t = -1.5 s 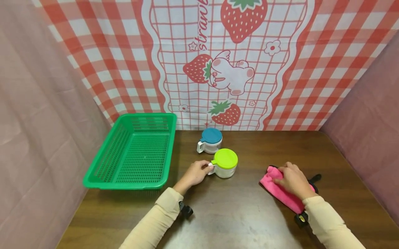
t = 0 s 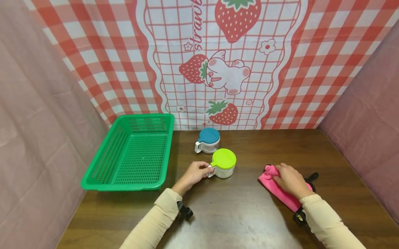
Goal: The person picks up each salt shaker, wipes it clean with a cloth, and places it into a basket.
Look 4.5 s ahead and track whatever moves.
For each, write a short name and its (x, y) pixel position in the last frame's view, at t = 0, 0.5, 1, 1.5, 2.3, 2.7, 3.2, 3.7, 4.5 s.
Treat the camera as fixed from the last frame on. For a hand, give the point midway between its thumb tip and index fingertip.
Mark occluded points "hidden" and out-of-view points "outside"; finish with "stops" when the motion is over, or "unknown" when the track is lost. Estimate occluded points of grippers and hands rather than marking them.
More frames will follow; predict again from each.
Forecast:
pink cloth with black trim: (281, 188) (280, 189) (280, 188) (273, 190) (264, 190) (257, 190) (249, 191) (240, 192) (234, 191)
right hand: (276, 174) (276, 174) (277, 173) (271, 172) (263, 174) (259, 174) (250, 174) (244, 176) (238, 176)

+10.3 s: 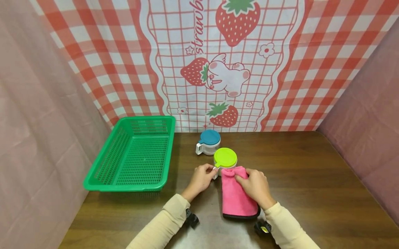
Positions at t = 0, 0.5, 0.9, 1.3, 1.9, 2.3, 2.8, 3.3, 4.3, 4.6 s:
pink cloth with black trim: (237, 193) (234, 193) (231, 192) (231, 192) (234, 192) (236, 191) (247, 184) (248, 184) (245, 192) (246, 188)
right hand: (243, 177) (240, 175) (237, 175) (237, 174) (238, 175) (239, 174) (245, 164) (243, 163) (241, 174) (244, 170)

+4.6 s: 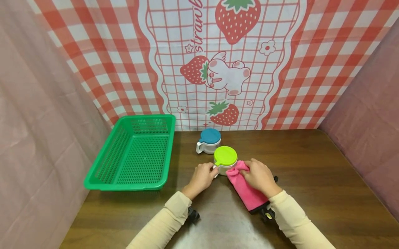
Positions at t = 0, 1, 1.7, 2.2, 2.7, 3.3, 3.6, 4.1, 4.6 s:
pink cloth with black trim: (246, 187) (250, 190) (252, 188) (248, 191) (244, 197) (256, 188) (253, 186) (250, 188) (254, 185)
salt shaker with lime green lid: (225, 160) (225, 164) (225, 167) stops
right hand: (244, 169) (246, 173) (248, 173) (244, 175) (242, 180) (251, 172) (247, 169) (244, 176) (247, 168)

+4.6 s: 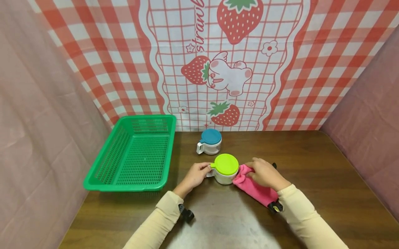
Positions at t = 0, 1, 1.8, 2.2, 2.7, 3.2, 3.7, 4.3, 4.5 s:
pink cloth with black trim: (255, 187) (253, 184) (254, 177) (253, 182) (257, 177) (254, 174) (257, 173) (248, 167) (247, 167)
right hand: (248, 170) (247, 168) (244, 163) (244, 168) (249, 163) (243, 161) (248, 159) (247, 152) (243, 152)

